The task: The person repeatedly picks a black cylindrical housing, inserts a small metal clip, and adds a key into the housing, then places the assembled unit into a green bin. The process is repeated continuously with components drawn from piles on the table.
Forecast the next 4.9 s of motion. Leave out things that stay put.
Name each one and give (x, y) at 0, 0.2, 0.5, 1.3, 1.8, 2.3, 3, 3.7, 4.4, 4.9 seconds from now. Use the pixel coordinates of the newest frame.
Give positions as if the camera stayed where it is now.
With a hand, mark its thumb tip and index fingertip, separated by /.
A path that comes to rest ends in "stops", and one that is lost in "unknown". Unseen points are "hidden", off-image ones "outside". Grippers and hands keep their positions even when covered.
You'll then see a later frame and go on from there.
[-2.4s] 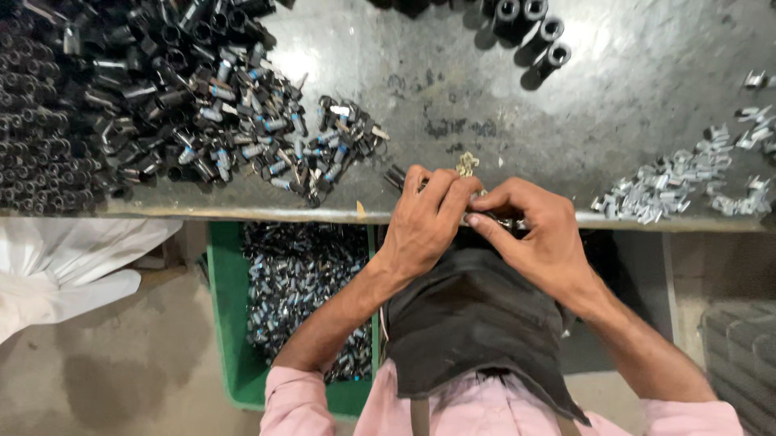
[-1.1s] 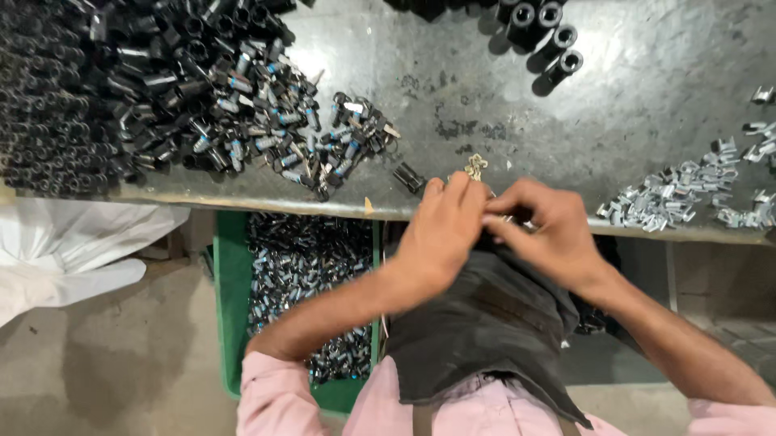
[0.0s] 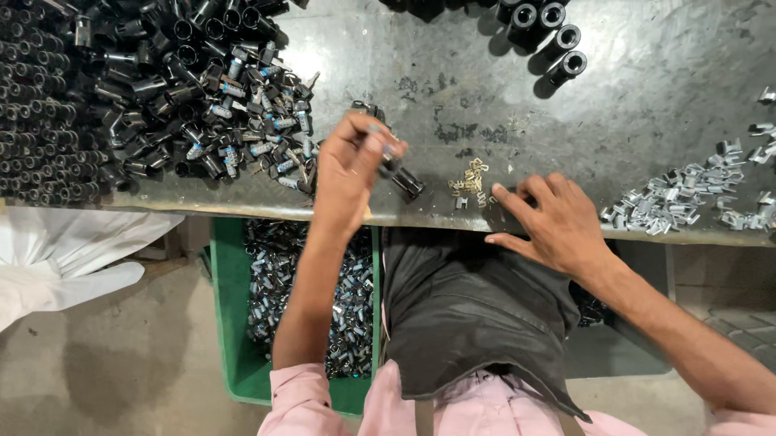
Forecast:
lock core with key: (381, 143) (427, 177) (489, 195) (537, 185) (640, 178) (564, 183) hidden hidden hidden hidden
black cylindrical housing: (569, 67) (569, 67) (569, 67) (569, 67) (574, 75) (537, 184) (503, 190) hidden hidden hidden
black cylindrical housing: (406, 183) (406, 183) (406, 183) (406, 183) (406, 183) (406, 183) (406, 183) (415, 192) (452, 208) (451, 206)
left hand: (379, 137)/(382, 135) (435, 189)/(434, 164) (485, 198)/(498, 180) (527, 191)/(536, 172) (579, 85)/(585, 66) (533, 187)/(561, 150) (491, 193)/(511, 174) (416, 205)/(423, 181) (447, 216)/(445, 195) (460, 213)/(445, 192)
right hand: (492, 238)/(497, 189) (513, 241)/(518, 225) (524, 204)/(524, 192) (550, 187)/(567, 185) (653, 173)/(629, 174) (574, 191)/(574, 175) (521, 210)/(516, 201) (452, 223)/(474, 208) (478, 213)/(472, 203) (490, 239)/(478, 219)

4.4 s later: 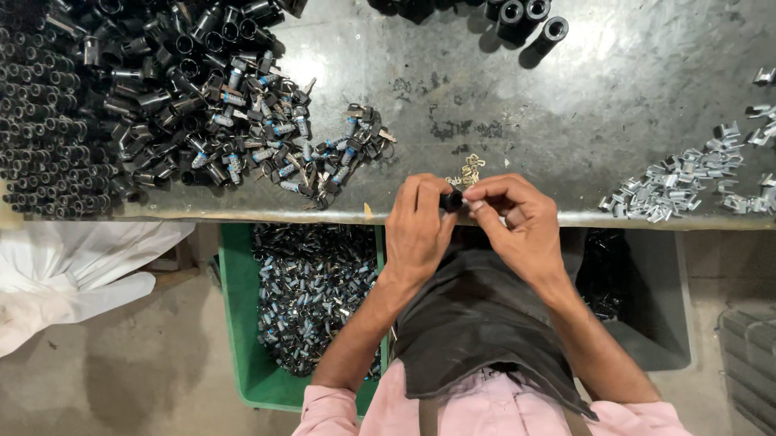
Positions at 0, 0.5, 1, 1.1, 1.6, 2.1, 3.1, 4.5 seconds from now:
black cylindrical housing: (451, 200) (450, 198) (443, 160) (443, 160) (443, 160) (443, 160) (443, 160) (499, 168)
lock core with key: hidden hidden hidden hidden (348, 101) (452, 188) (531, 168) (544, 186)
left hand: (447, 209)/(444, 187) (459, 204)/(443, 183) (440, 164)/(416, 143) (382, 135)/(371, 124) (350, 107)/(347, 90) (440, 183)/(445, 169) (523, 166)/(530, 153) (499, 165)/(522, 147)
right hand: (477, 203)/(471, 193) (489, 227)/(476, 208) (450, 238)/(453, 197) (456, 234)/(455, 202) (496, 203)/(494, 184) (460, 182)/(474, 179) (537, 174)/(552, 168) (520, 184)/(523, 166)

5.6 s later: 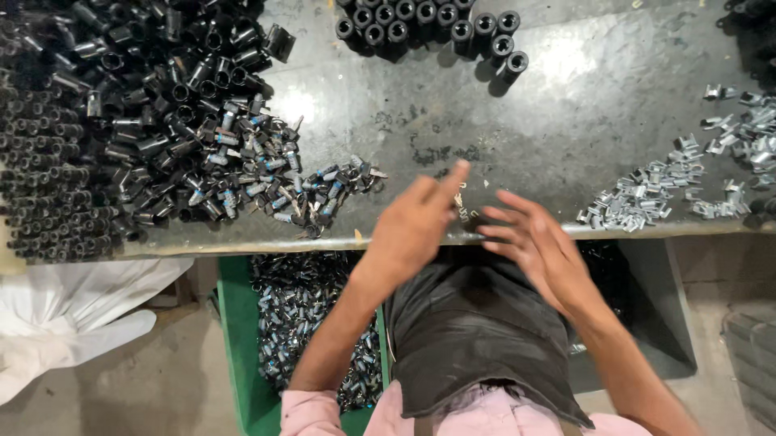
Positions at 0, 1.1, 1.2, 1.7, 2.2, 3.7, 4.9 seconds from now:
black cylindrical housing: (453, 208) (483, 215) (488, 216) (475, 212) (481, 210) (432, 154) (432, 154)
small silver metal clip: hidden (522, 196) (521, 199) (509, 206) hidden hidden hidden
left hand: (446, 219)/(456, 175) (488, 231)/(484, 200) (497, 234)/(491, 203) (483, 220)/(470, 196) (478, 222)/(479, 194) (373, 149)/(353, 145) (381, 178)/(388, 172)
right hand: (539, 219)/(506, 199) (528, 193)/(527, 159) (525, 193)/(525, 162) (522, 211)/(515, 197) (499, 210)/(500, 200) (485, 251)/(486, 239) (425, 201)/(431, 195)

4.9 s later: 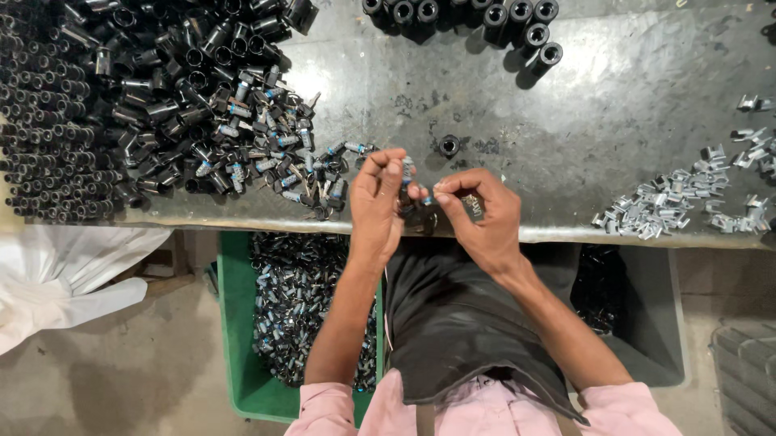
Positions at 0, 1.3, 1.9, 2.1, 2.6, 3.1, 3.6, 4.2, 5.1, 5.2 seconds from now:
black cylindrical housing: (449, 147) (466, 169) (468, 193) (521, 237) hidden hidden hidden hidden hidden hidden
lock core with key: (406, 172) (490, 179) (493, 198) (547, 226) hidden hidden hidden hidden hidden hidden
lock core with key: (426, 206) hidden hidden (427, 205) (429, 179) (455, 197) (498, 191) (614, 166) (568, 205) (559, 208)
black cylindrical housing: (547, 58) (547, 58) (547, 58) (547, 58) (547, 58) (547, 58) (547, 58) (555, 56) (521, 181) (515, 188)
left hand: (396, 168)/(403, 162) (464, 187)/(474, 154) (466, 199)/(478, 170) (505, 257)/(512, 204) (428, 185)/(419, 173) (445, 194)/(454, 187) (487, 197)/(492, 187) (603, 123)/(574, 67) (517, 179)/(535, 160) (513, 189)/(528, 171)
right hand: (441, 195)/(448, 189) (497, 189)/(487, 164) (482, 207)/(488, 195) (538, 237)/(540, 221) (486, 246)/(485, 212) (503, 216)/(495, 201) (512, 193)/(524, 191) (652, 161)/(620, 150) (532, 199)/(537, 184) (525, 203)/(534, 190)

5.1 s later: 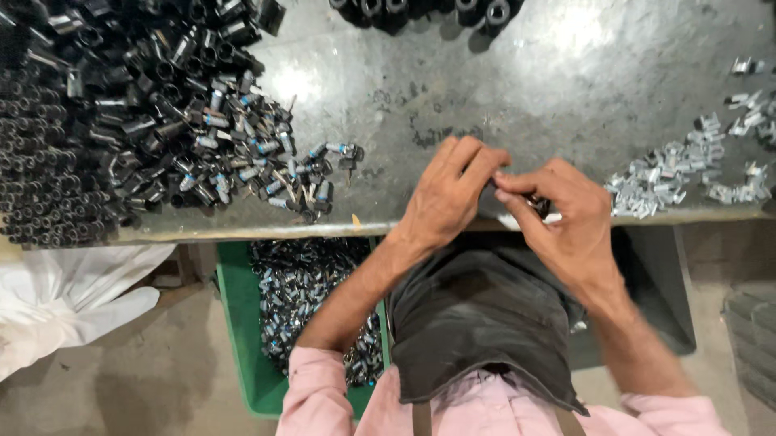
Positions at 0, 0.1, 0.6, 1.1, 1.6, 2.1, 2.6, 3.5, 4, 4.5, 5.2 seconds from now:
lock core with key: (533, 201) (524, 204) (575, 230) hidden hidden hidden hidden hidden hidden hidden hidden
black cylindrical housing: (487, 178) (479, 188) (539, 266) hidden hidden hidden hidden hidden hidden hidden hidden
lock core with key: (343, 151) (343, 151) (343, 151) (356, 136) (359, 169) (429, 191) (434, 183) (441, 179) (443, 177) (454, 180) (488, 157)
left hand: (487, 175)/(501, 155) (483, 186)/(494, 167) (532, 285)/(537, 233) (361, 149)/(344, 136) (371, 167)/(360, 156) (416, 191)/(428, 185) (426, 187)/(435, 176) (428, 179)/(442, 176) (433, 183)/(442, 172) (449, 187)/(455, 177) (347, 36)/outside
right hand: (504, 194)/(507, 178) (497, 200)/(504, 186) (575, 253)/(574, 226) (426, 216)/(424, 188) (433, 236)/(437, 227) (449, 185)/(449, 175) (449, 184)/(461, 175) (471, 163)/(472, 158) (460, 173)/(468, 165) (470, 176)/(483, 175) (496, 150)/(477, 147)

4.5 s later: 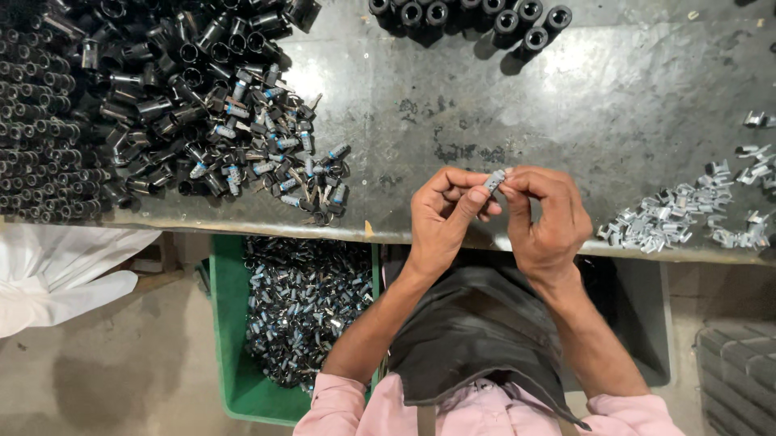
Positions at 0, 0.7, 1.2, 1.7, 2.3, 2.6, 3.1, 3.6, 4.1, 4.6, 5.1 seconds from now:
lock core with key: (492, 184) (529, 165) (482, 160) (469, 182) hidden hidden hidden hidden hidden hidden hidden
black cylindrical housing: (381, 7) (381, 7) (449, 154) (447, 193) hidden hidden hidden hidden hidden hidden hidden
lock core with key: hidden hidden hidden hidden (339, 137) (361, 158) (429, 194) (460, 197) (478, 194) (532, 163) (483, 166)
black cylindrical housing: (412, 16) (412, 16) (412, 16) (412, 16) (412, 16) (412, 16) (412, 16) (412, 16) (412, 16) (412, 16) (453, 163)
left hand: (482, 191)/(488, 182) (390, 31)/outside (447, 169)/(461, 145) (444, 210)/(460, 181) (351, 140)/(341, 130) (355, 160)/(363, 149) (414, 198)/(426, 187) (446, 205)/(456, 193) (463, 202)/(469, 190) (425, 48)/(405, 24) (465, 163)/(453, 136)
right hand: (506, 183)/(520, 183) (534, 160)/(513, 155) (480, 170)/(474, 147) (464, 206)/(464, 197) (468, 215)/(466, 190) (434, 228)/(450, 183) (469, 221)/(470, 210) (470, 191)/(481, 185) (489, 189)/(503, 186) (539, 167)/(520, 153) (490, 177)/(485, 155)

